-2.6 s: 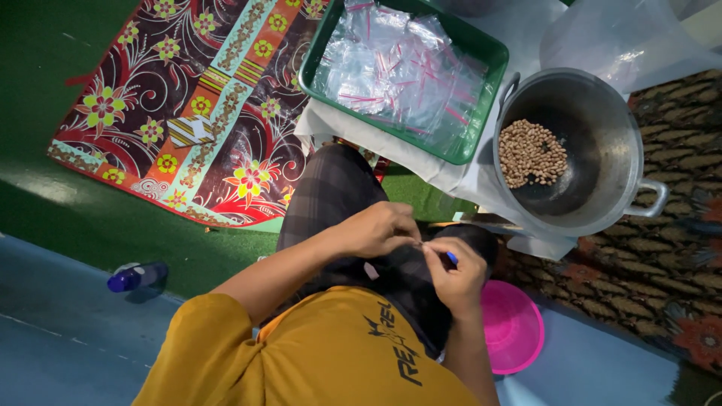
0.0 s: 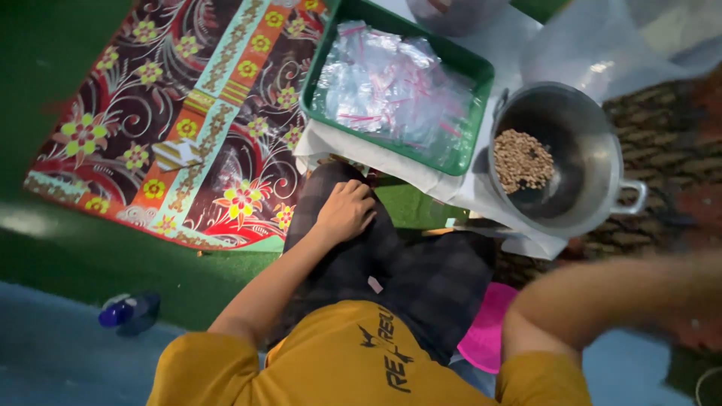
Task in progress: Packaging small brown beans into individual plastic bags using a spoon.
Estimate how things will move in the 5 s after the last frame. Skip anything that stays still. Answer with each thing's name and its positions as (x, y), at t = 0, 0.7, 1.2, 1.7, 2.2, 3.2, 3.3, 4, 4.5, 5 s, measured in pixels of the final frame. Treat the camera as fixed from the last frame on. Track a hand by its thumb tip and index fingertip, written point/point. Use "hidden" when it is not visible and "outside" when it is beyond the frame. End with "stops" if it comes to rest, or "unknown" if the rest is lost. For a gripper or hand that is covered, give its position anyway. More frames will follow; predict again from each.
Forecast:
blue plastic spoon: hidden (505, 265) (505, 338) (501, 333) (499, 335) (493, 333) (495, 333) (496, 332) (497, 334) (437, 273)
small clear plastic bag: hidden hidden hidden hidden hidden hidden hidden (410, 137) (428, 146) (424, 267)
left hand: (372, 214)/(366, 208) (379, 220)/(372, 215) (379, 138)/(381, 129) (406, 141)/(412, 126) (412, 133)/(409, 133) (435, 98)/(438, 99) (439, 154)/(423, 141) (401, 135)/(401, 135) (423, 146)/(416, 147) (429, 263)/(430, 265)
right hand: (688, 110)/(701, 111) (416, 266)/(418, 260) (455, 278)/(465, 297) (454, 269)/(464, 289) (457, 266)/(462, 288) (458, 265)/(466, 290) (460, 264)/(461, 288) (462, 264)/(460, 287) (451, 274)/(459, 286) (415, 272)/(418, 259)

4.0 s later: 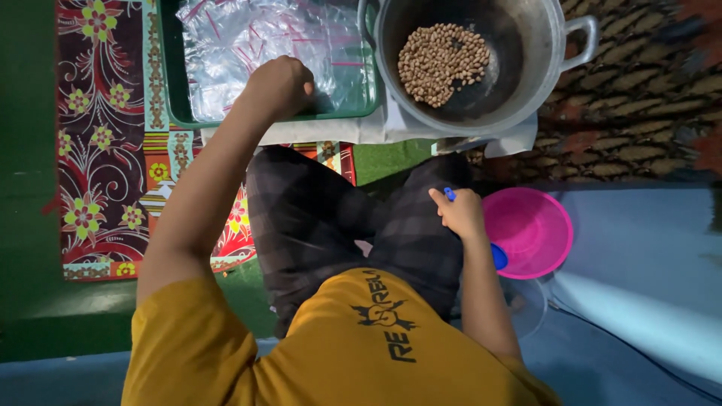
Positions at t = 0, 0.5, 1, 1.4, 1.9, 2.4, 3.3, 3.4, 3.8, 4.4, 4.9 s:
blue plastic spoon: (493, 248) (492, 251) (392, 221) (401, 215) (479, 229) (402, 213) (460, 232) (468, 233) (528, 124) (478, 85) (478, 89)
small clear plastic bag: (314, 90) (312, 98) (369, 224) (370, 225) (378, 201) (372, 213) (381, 213) (378, 217) (345, 192) (335, 179) (334, 178)
left hand: (301, 94)/(303, 93) (305, 100)/(301, 104) (359, 222)/(366, 222) (362, 218)/(357, 219) (352, 207)/(353, 202) (368, 217)/(375, 208) (369, 234)/(373, 227) (368, 231)/(368, 228) (339, 202)/(345, 197) (328, 188)/(330, 179) (331, 190)/(332, 181)
right hand: (434, 193)/(442, 217) (422, 210)/(438, 218) (369, 230)/(368, 215) (379, 230)/(381, 223) (407, 206)/(409, 201) (377, 221)/(378, 217) (390, 226)/(402, 229) (392, 230)/(404, 231) (636, 166)/(592, 144) (495, 107)/(494, 95) (506, 107)/(501, 98)

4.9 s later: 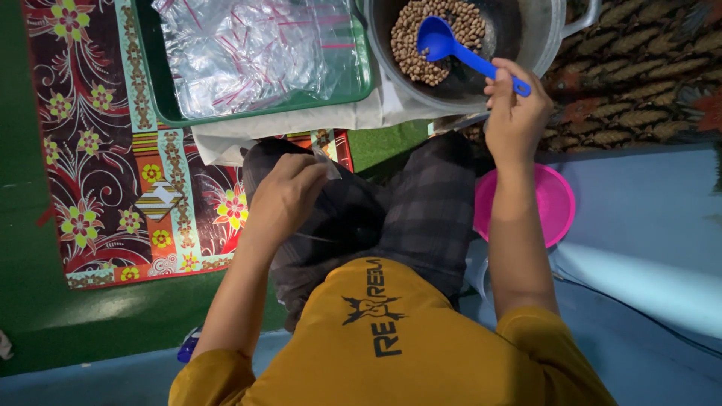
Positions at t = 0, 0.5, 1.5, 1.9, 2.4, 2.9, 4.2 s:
blue plastic spoon: (469, 58) (478, 63) (459, 87) (385, 129) (385, 129) (403, 180) (405, 204)
small clear plastic bag: (327, 166) (328, 166) (329, 136) (327, 130) (322, 125) (361, 184) (360, 204)
spoonful of brown beans: hidden (426, 59) (383, 71) (330, 106) hidden hidden hidden
left hand: (324, 178)/(324, 169) (326, 179)/(326, 170) (328, 143)/(313, 120) (330, 133)/(309, 118) (329, 130)/(311, 116) (358, 185)/(354, 179) (343, 197)/(337, 183)
right hand: (501, 74)/(494, 64) (516, 76)/(508, 66) (528, 104)/(512, 95) (423, 169)/(419, 150) (430, 196)/(427, 174) (365, 198)/(372, 160) (367, 184)/(371, 182)

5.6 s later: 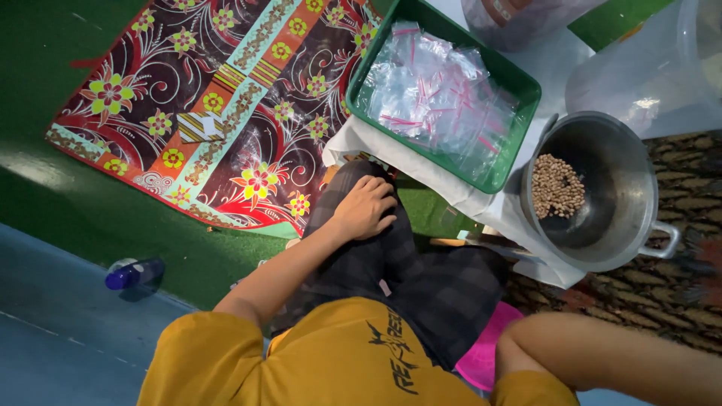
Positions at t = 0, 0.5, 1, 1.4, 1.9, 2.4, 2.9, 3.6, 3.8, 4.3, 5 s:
blue plastic spoon: hidden hidden (547, 285) (512, 342) (499, 332) (491, 323) (461, 279) (457, 303) (453, 299) (448, 301) (452, 274)
small clear plastic bag: hidden hidden hidden hidden (402, 97) (426, 142) (420, 276) (444, 241) (438, 244) (435, 245) (429, 254)
left hand: (394, 217)/(390, 203) (395, 216)/(394, 203) (393, 208)/(395, 200) (400, 113)/(406, 88) (392, 103)/(392, 99) (419, 143)/(426, 136) (438, 268)/(441, 261) (424, 242)/(426, 230) (419, 250)/(421, 237) (426, 265)/(427, 260) (426, 265)/(423, 262)

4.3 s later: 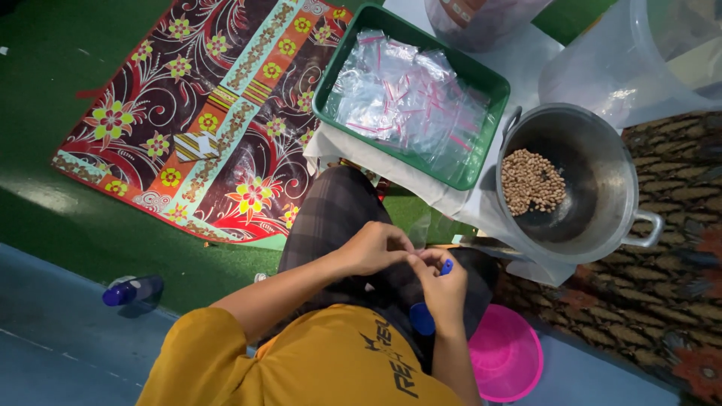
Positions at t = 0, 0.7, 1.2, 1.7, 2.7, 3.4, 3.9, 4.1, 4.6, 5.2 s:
blue plastic spoon: (433, 297) (435, 269) (431, 268) (422, 268) (443, 264) (450, 262) (463, 286) (474, 317) (454, 325) (448, 318)
small clear plastic bag: (416, 240) (411, 250) (419, 244) (410, 254) (412, 251) (411, 252) (389, 254) stops
left hand: (408, 260)/(409, 256) (407, 260)/(405, 258) (410, 253)/(408, 258) (403, 257)/(404, 261) (401, 254)/(400, 252) (402, 257)/(400, 257) (383, 252)/(384, 249) stops
right hand: (410, 258)/(418, 255) (416, 262)/(416, 265) (417, 255)/(413, 261) (411, 259)/(413, 270) (411, 260)/(421, 256) (415, 256)/(425, 250) (445, 273)/(440, 270) (522, 400)/outside outside (505, 370)/(498, 402)

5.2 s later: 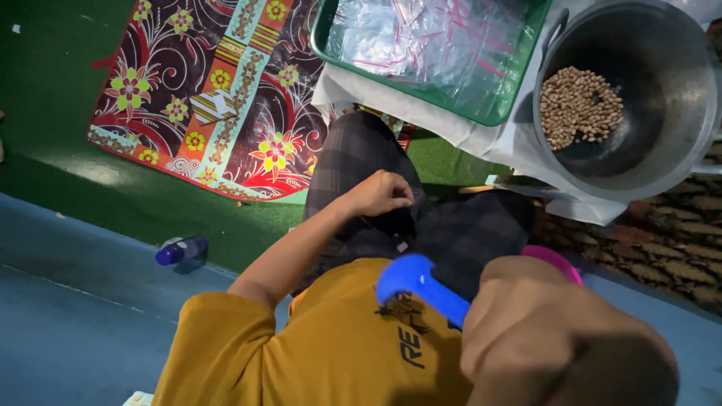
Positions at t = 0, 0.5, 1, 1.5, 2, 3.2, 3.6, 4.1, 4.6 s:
blue plastic spoon: (447, 302) (445, 314) (449, 314) (455, 318) (454, 313) (632, 135) (639, 134) (644, 137) (638, 147)
small clear plastic bag: (412, 206) (412, 206) (411, 208) (410, 208) (410, 209) (418, 211) (419, 206) (418, 205) (424, 179)
spoonful of brown beans: hidden hidden hidden hidden hidden hidden (604, 102) (610, 105) (585, 98)
left hand: (407, 204)/(409, 201) (406, 203)/(407, 200) (407, 204)/(408, 201) (405, 205)/(406, 202) (404, 205)/(405, 203) (411, 207)/(412, 204) (410, 206)/(410, 203) (409, 205)/(409, 203) (415, 179)/(416, 174)
right hand: (518, 385)/outside (507, 377)/(512, 393) outside (534, 397)/(520, 405) (565, 391)/outside (647, 164)/(649, 151) (662, 170)/(661, 157) (661, 176)/(663, 163) (685, 198)/(678, 184)

